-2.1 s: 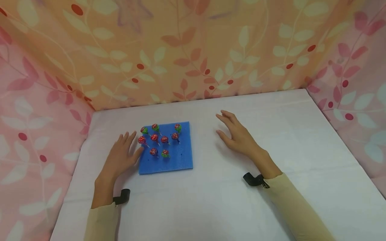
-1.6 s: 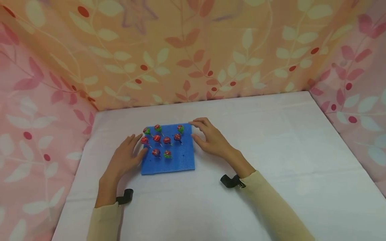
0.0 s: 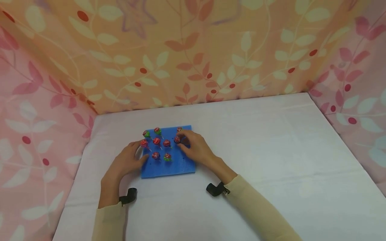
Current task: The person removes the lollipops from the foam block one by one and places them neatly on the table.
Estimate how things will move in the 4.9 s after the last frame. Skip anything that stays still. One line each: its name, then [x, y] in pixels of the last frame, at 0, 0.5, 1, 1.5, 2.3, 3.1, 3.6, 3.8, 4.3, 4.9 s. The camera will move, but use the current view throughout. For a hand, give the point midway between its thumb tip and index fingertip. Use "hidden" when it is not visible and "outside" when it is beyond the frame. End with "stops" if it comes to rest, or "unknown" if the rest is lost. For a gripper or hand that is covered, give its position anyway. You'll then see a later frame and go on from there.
purple lollipop: [177, 140] [177, 140] [177, 134] [185, 134] [204, 136] [206, 141] stops
right hand: [176, 141] [176, 141] [175, 136] [182, 136] [202, 138] [206, 143] [204, 144] [204, 144] [204, 142] [207, 139]

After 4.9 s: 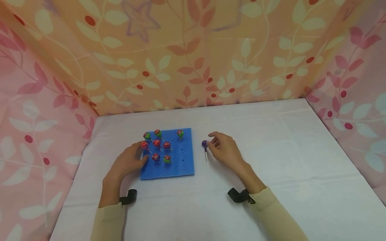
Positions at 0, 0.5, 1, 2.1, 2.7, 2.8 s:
right hand: [207, 141] [197, 136] [188, 135] [178, 134] stops

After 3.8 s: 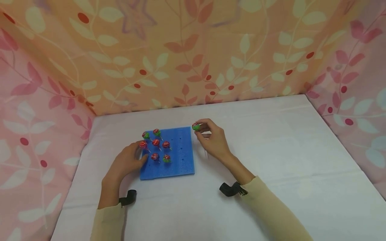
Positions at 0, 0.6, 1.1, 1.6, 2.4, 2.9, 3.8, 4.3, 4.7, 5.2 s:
green lollipop: [197, 127] [212, 130] [215, 134] [215, 138] [213, 142] stops
right hand: [195, 129] [211, 131] [215, 137] [215, 141] [213, 144] [212, 143] [210, 139] [197, 145] [186, 151] [174, 155]

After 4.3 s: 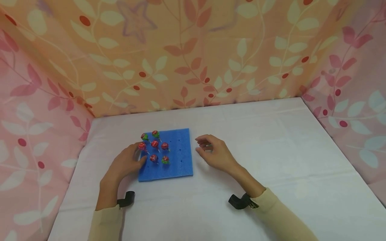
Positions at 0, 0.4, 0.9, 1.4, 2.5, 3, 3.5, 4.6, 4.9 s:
green lollipop: [165, 159] [165, 159] [165, 159] [165, 159] [165, 158] [166, 158] [165, 158] [167, 155] [173, 152]
right hand: [196, 146] [185, 152] [173, 156] [166, 161] [163, 159] [164, 160] [164, 159] [165, 156] [171, 155]

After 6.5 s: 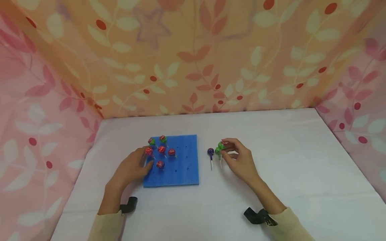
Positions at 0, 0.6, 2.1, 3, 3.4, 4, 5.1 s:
right hand: [220, 149] [226, 150] [228, 150] [217, 149] [207, 152] [192, 155] [174, 153]

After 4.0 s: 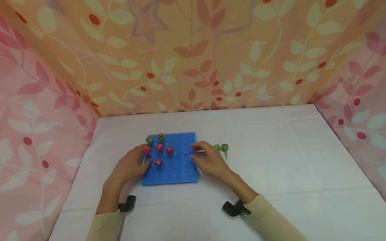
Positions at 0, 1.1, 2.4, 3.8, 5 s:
red lollipop: [170, 150] [170, 150] [169, 150] [195, 147] [225, 145]
right hand: [191, 153] [173, 151] [168, 151] [194, 149] [225, 148]

